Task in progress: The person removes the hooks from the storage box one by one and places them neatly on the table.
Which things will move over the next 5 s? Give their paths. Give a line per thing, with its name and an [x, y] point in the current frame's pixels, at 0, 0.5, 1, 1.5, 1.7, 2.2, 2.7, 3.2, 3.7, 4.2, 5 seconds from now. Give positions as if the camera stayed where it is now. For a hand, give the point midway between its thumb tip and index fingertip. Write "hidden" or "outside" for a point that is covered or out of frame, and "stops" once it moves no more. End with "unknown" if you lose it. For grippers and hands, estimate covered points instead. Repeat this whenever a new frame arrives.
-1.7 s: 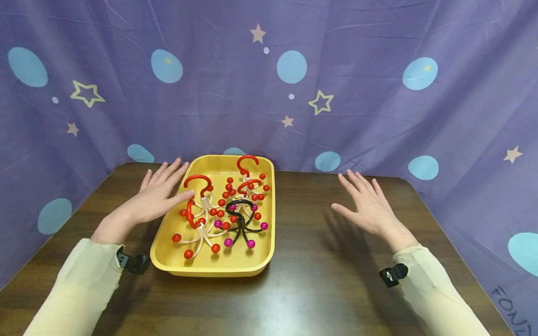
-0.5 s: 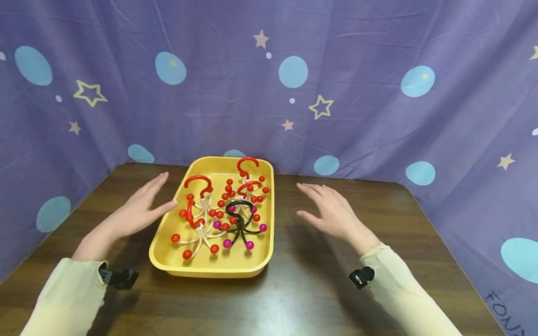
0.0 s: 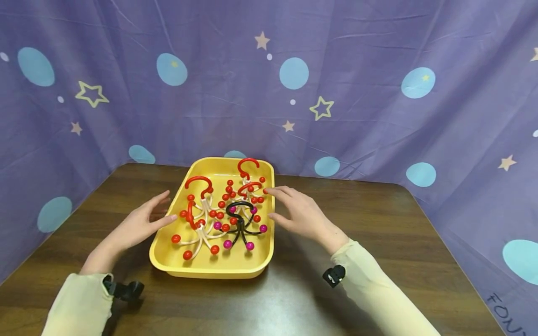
black hook with magenta balls: [240, 224] [240, 224] [240, 224] [240, 224] [240, 224] [241, 217] [248, 216] [262, 205] [287, 192] [301, 187] [311, 185]
right hand: [260, 203] [237, 204] [228, 207] [225, 206] [226, 205] [227, 200] [234, 191] [250, 178] [277, 167] [294, 163] [308, 162]

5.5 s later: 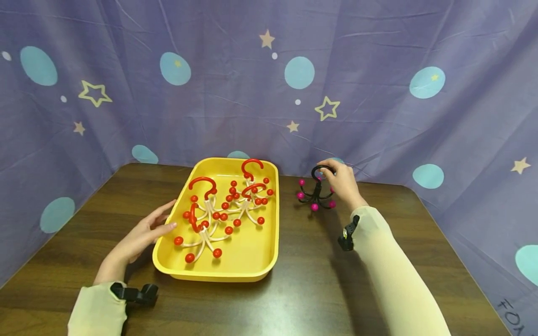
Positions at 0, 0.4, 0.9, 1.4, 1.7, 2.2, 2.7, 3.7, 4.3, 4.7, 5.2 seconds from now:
right hand: [312, 166] [311, 166] [311, 165] [312, 161] [304, 158] [282, 162] [262, 171] [239, 186] stops

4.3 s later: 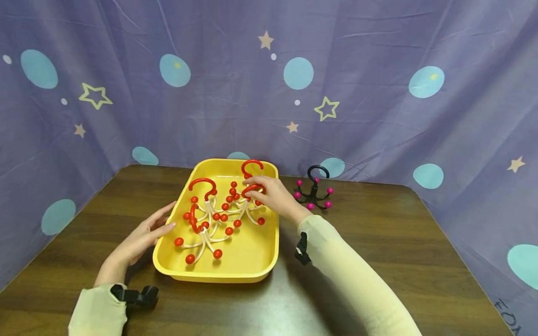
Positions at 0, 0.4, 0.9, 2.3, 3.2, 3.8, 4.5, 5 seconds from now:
red and white hook with red balls: [247, 202] [247, 202] [247, 200] [249, 206] [247, 201] [252, 195] [260, 191] [277, 188]
right hand: [238, 189] [237, 190] [236, 189] [235, 192] [229, 185] [235, 177] [247, 171] [264, 166]

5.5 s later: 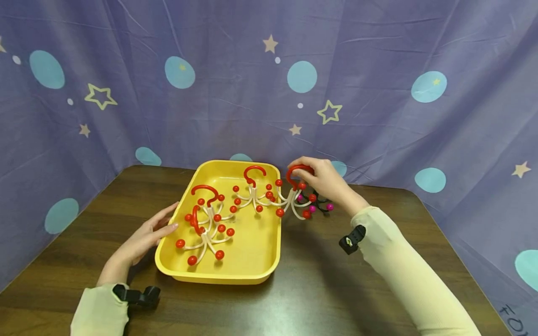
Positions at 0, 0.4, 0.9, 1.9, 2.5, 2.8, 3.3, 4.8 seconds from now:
red and white hook with red balls: [293, 191] [301, 194] [312, 202] [316, 212] stops
right hand: [283, 170] [293, 174] [303, 181] [306, 193] [307, 195] [307, 193] [303, 187] [233, 191]

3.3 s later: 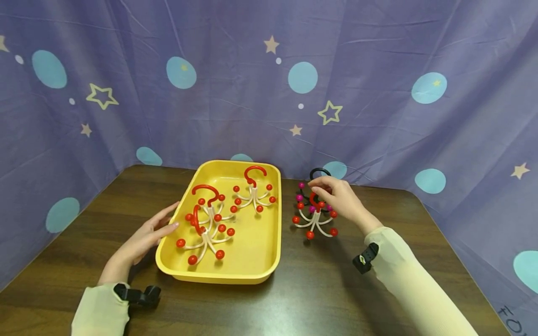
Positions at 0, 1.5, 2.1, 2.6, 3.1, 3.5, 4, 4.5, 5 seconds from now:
right hand: [303, 187] [234, 191] [204, 205] [189, 214] [185, 220] [185, 223] [186, 221] [186, 217] [196, 204]

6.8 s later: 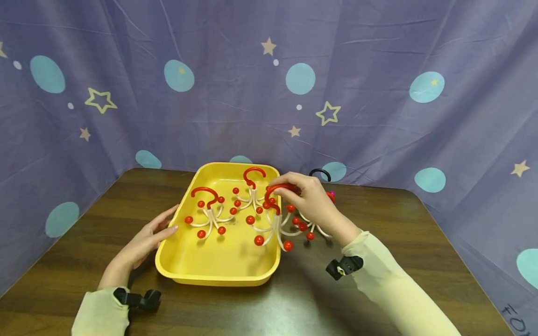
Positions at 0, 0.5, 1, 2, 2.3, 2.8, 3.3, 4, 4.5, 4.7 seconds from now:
red and white hook with red balls: [277, 217] [295, 221] [310, 228] [314, 237] stops
right hand: [265, 189] [285, 194] [298, 201] [302, 215] [305, 217] [306, 218] [299, 212] [276, 198] [245, 191] [232, 190]

